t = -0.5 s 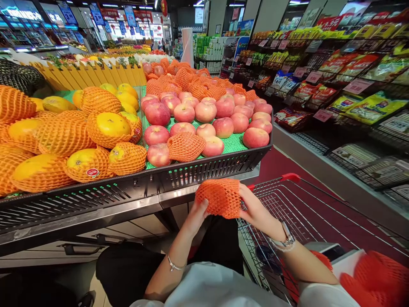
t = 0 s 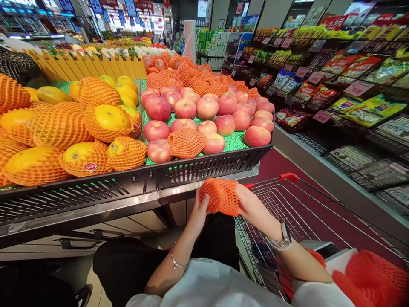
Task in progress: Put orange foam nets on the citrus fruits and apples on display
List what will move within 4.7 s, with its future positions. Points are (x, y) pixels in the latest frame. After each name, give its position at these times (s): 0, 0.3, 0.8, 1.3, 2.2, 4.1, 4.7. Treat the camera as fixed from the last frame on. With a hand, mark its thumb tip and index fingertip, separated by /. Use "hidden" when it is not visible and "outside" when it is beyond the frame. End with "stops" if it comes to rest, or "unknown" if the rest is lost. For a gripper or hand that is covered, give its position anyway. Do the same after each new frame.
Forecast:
orange foam net with an apple inside: (220, 196) (219, 198) (220, 195) (220, 203) (264, 139) (235, 133) (235, 133)
left hand: (207, 192)/(206, 186) (206, 193)/(206, 188) (198, 190)/(197, 192) (208, 196)/(209, 189) (221, 180)/(224, 176) (209, 202)/(216, 208) (186, 199)/(189, 199)
right hand: (228, 199)/(220, 190) (215, 206)/(211, 185) (222, 205)/(223, 183) (221, 213)/(218, 192) (244, 155)/(281, 127) unknown

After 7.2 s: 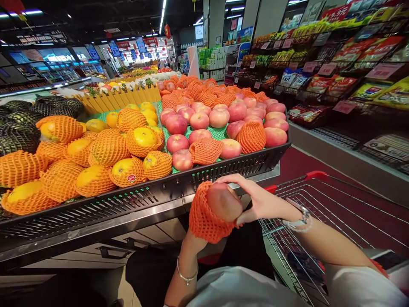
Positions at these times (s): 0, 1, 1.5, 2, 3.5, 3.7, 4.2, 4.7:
orange foam net: (206, 217) (207, 207) (229, 193) (221, 198) (223, 129) stops
pale red apple: (223, 202) (209, 203) (229, 193) (221, 198) (223, 129) stops
right hand: (232, 225)/(218, 181) (233, 193)/(230, 195) (248, 179)/(231, 175) (239, 204)/(233, 179) (218, 133)/(220, 112) (289, 134)/(301, 107) unknown

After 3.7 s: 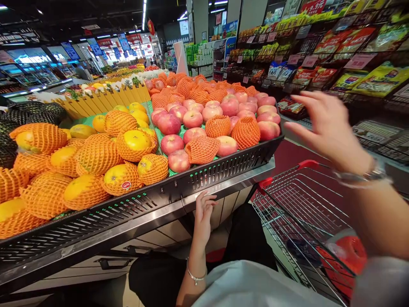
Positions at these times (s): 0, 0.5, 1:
left hand: (210, 203)/(208, 192) (216, 196)/(217, 190) (209, 199)/(212, 193)

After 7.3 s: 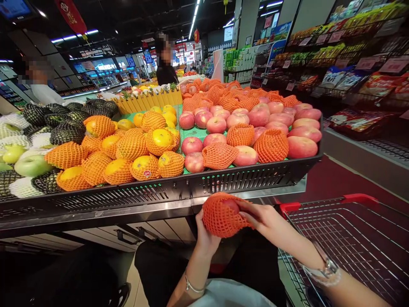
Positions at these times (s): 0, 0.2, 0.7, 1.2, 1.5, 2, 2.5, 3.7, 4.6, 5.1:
orange foam net: (222, 217) (222, 215) (218, 210) (227, 219) (239, 222) (228, 212) (239, 211) (211, 91) (191, 128) (191, 128)
deep red apple: (223, 212) (222, 212) (218, 207) (227, 214) (236, 218) (228, 211) (239, 210) (206, 92) (191, 125) (191, 125)
right hand: (239, 213)/(230, 205) (241, 217)/(233, 213) (237, 250)/(236, 242) (241, 262)/(243, 257) (248, 220)/(238, 212) (245, 237)/(239, 187) (240, 237)/(237, 196) (250, 210)/(261, 183) unknown

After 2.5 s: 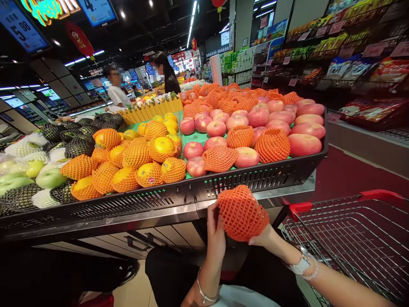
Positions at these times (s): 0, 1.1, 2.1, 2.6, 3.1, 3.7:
orange foam net: (242, 213) (204, 100) (191, 134) stops
deep red apple: (242, 212) (199, 101) (190, 131) stops
orange foam net: hidden hidden hidden hidden (266, 197) (240, 215)
left hand: (223, 213)/(221, 203) (212, 111)/(188, 85) (228, 127)/(224, 111) (225, 209)/(234, 202) (210, 212)/(216, 198) (230, 222)/(229, 221)
right hand: (245, 241)/(241, 198) (254, 212)/(263, 184) unknown

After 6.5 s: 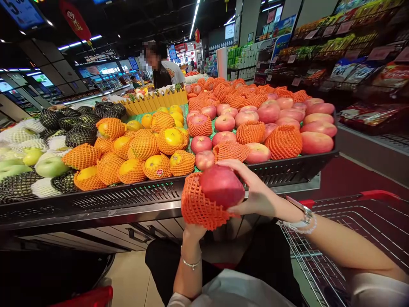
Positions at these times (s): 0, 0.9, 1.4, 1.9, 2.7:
orange foam net: (201, 205) (205, 201) (213, 201) (227, 190) (223, 198)
deep red apple: (221, 186) (211, 193) (211, 196) (227, 189) (225, 198)
right hand: (221, 212)/(217, 164) (226, 212)/(227, 202) (243, 188)/(243, 191) (243, 193)/(237, 172) (250, 203)/(234, 157)

